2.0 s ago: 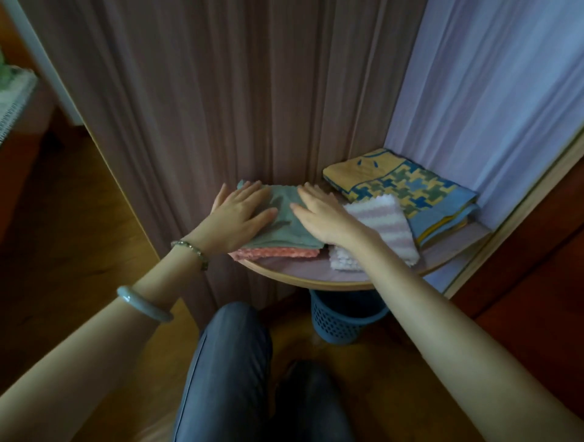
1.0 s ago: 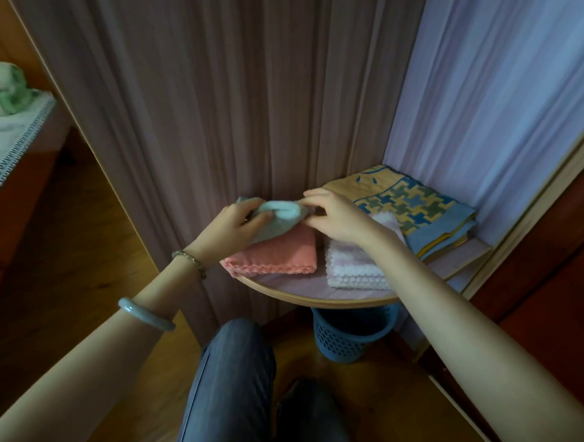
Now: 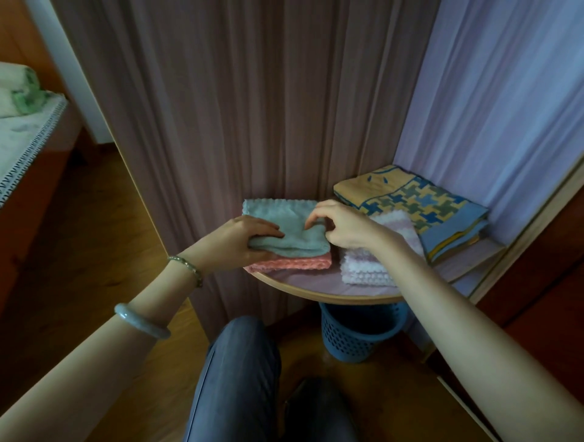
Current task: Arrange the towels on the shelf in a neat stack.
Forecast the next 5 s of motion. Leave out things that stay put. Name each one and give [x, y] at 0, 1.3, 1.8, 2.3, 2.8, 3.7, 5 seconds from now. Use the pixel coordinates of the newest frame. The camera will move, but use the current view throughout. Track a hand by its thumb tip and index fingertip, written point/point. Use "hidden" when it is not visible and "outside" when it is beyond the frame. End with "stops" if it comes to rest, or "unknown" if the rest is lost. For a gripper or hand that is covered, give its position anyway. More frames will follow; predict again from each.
mint green towel: [287, 226] [289, 230] [278, 194] [254, 217] [231, 167] [287, 224] [281, 196]
coral pink towel: [290, 262] [286, 264] [285, 221] [269, 189] [284, 186] [289, 258] [280, 216]
left hand: [272, 253]/[281, 233] [277, 208]/[243, 212] [246, 170]/[233, 178] [218, 168]/[273, 179] [263, 193]/[259, 174] [259, 231]/[276, 220] [238, 191]/[257, 237]
right hand: [332, 231]/[304, 227] [315, 215]/[324, 222] [294, 167]/[297, 165] [285, 148]/[303, 133] [305, 185]/[306, 178] [298, 215]/[298, 208] [309, 208]/[301, 187]

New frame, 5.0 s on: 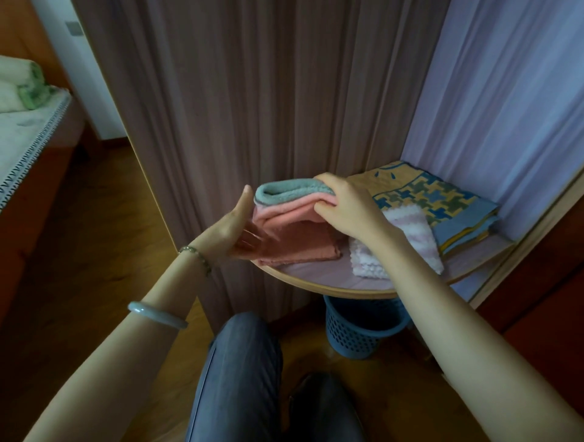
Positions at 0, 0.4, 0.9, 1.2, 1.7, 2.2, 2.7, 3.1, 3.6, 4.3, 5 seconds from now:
mint green towel: [290, 190] [287, 183] [292, 219] [285, 227] [290, 223] [354, 167] [411, 141] [400, 159] [406, 153] [408, 162] [408, 162]
coral pink towel: [290, 210] [300, 216] [299, 251] [296, 261] [297, 258] [348, 203] [395, 161] [393, 182] [396, 179] [404, 186] [404, 186]
dusky pink towel: [299, 244] [299, 244] [299, 244] [303, 249] [307, 255] [360, 184] [405, 143] [400, 163] [402, 164] [405, 171] [409, 183]
lilac and white striped towel: [370, 273] [370, 273] [370, 273] [370, 273] [370, 273] [370, 273] hidden hidden hidden hidden [394, 268]
left hand: [248, 184]/[266, 231] [257, 171]/[278, 175] [266, 203]/[243, 204] [289, 238]/[289, 232] [278, 216]/[273, 223] [336, 152]/[345, 167] [369, 138]/[383, 143] [382, 161]/[369, 185] [385, 173]/[384, 176] [379, 176]/[369, 167] [378, 237]/[364, 243]
right hand: [319, 202]/[310, 180] [328, 197]/[306, 180] [306, 193]/[301, 184] [290, 222]/[291, 203] [306, 209]/[319, 216] [373, 162]/[363, 171] [426, 152]/[438, 155] [419, 168]/[455, 175] [391, 161]/[394, 149] [395, 172]/[406, 157] [397, 245]/[402, 247]

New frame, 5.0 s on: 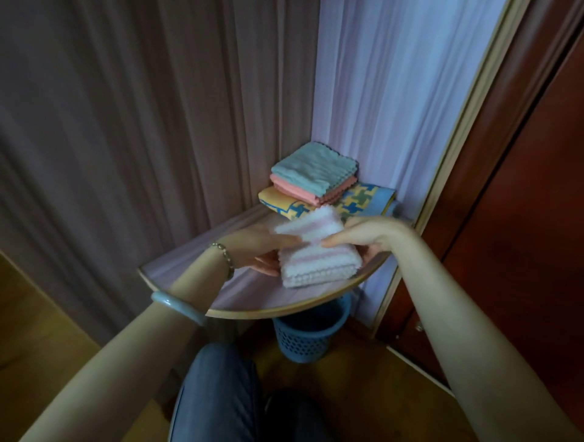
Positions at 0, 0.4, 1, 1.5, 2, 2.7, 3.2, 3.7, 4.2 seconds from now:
lilac and white striped towel: [316, 244] [255, 237] [236, 205] [248, 236] [253, 243] [252, 247] [255, 239] [265, 156] [315, 134]
lilac and white striped towel: [319, 278] [249, 269] [246, 264] [246, 264] [246, 264] [246, 264] [266, 259] [257, 179] [307, 138]
left hand: [302, 244]/[291, 253] [244, 241]/[222, 229] [214, 203]/[231, 219] [223, 230]/[216, 220] [229, 234]/[239, 221] [248, 240]/[236, 221] [251, 256]/[261, 245] [240, 164]/[261, 166] [296, 132]/[299, 140]
right hand: [321, 248]/[326, 249] [273, 234]/[285, 239] [253, 195]/[258, 183] [282, 225]/[270, 213] [279, 220]/[266, 211] [268, 235]/[268, 218] [290, 201]/[276, 196] [319, 154]/[284, 177] [325, 136]/[325, 128]

